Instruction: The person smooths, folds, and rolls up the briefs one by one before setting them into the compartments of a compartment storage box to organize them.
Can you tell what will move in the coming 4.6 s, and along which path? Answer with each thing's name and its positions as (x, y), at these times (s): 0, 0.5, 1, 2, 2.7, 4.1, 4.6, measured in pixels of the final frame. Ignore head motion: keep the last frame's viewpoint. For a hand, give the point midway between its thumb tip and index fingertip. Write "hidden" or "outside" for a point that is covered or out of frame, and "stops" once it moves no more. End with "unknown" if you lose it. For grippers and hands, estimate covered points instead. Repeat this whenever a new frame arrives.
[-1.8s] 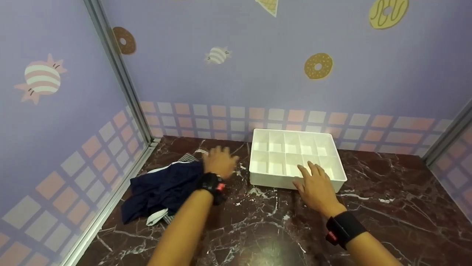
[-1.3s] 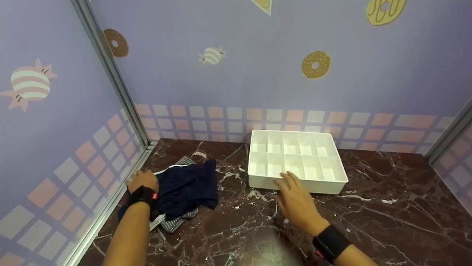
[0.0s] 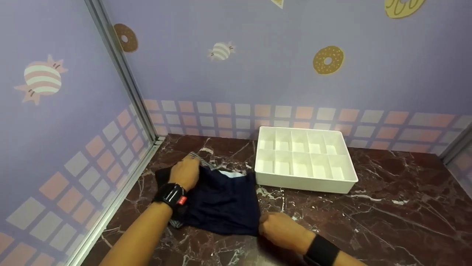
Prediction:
navy blue briefs: hidden (251, 224) (257, 226) (304, 235) (306, 231) (293, 224) (287, 225)

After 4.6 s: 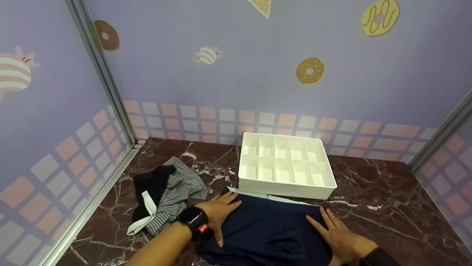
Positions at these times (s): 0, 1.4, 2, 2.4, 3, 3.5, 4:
navy blue briefs: (269, 231) (257, 233) (257, 237) (255, 235) (285, 237) (293, 228) (294, 231)
right hand: (312, 239) (269, 205) (222, 207) (223, 195) (264, 186) (291, 191) (312, 198)

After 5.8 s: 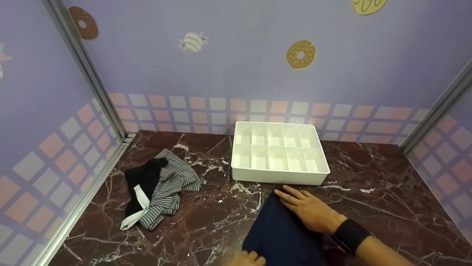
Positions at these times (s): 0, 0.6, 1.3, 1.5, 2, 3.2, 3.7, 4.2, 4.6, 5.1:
navy blue briefs: (284, 233) (271, 225) (271, 221) (271, 221) (271, 222) (268, 226) (270, 227) (272, 217) (273, 215) (272, 211)
right hand: (285, 203) (300, 215) (296, 222) (294, 227) (297, 250) (305, 254) (305, 250) (308, 229) (306, 212) (299, 196)

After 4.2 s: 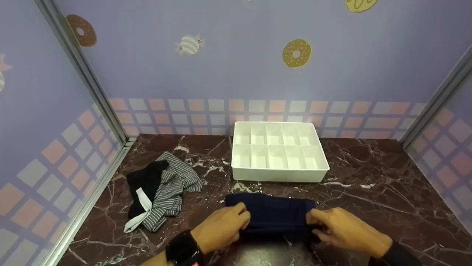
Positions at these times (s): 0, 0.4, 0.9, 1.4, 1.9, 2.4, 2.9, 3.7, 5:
left hand: (236, 224) (237, 204) (239, 193) (242, 191) (237, 203) (247, 247) (266, 253) (270, 249) (266, 243)
right hand: (309, 226) (306, 209) (299, 193) (291, 196) (291, 206) (285, 198) (276, 204) (281, 250) (278, 245)

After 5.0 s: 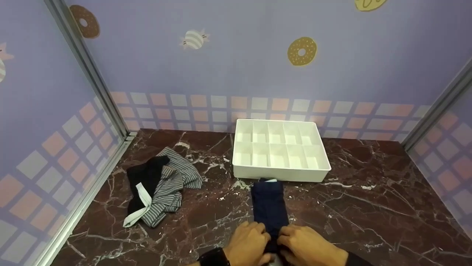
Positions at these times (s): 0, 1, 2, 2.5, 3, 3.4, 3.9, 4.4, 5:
left hand: (266, 242) (265, 225) (266, 221) (264, 215) (261, 226) (261, 227) (265, 225) (261, 227) (267, 223)
right hand: (277, 244) (278, 234) (280, 225) (276, 222) (279, 223) (274, 225) (274, 222) (274, 227) (278, 220)

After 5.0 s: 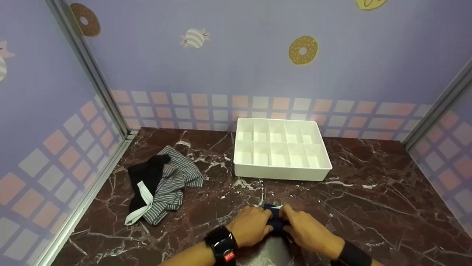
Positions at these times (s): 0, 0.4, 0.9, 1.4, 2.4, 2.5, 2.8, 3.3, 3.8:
navy blue briefs: (276, 218) (274, 219) (281, 220) (277, 223) (278, 200) (284, 178) (303, 146) (294, 152) (292, 153)
left hand: (268, 221) (266, 215) (268, 216) (265, 224) (268, 198) (265, 194) (267, 202) (264, 208) (263, 208)
right hand: (279, 218) (277, 217) (278, 214) (273, 220) (278, 196) (289, 178) (305, 147) (298, 151) (294, 155)

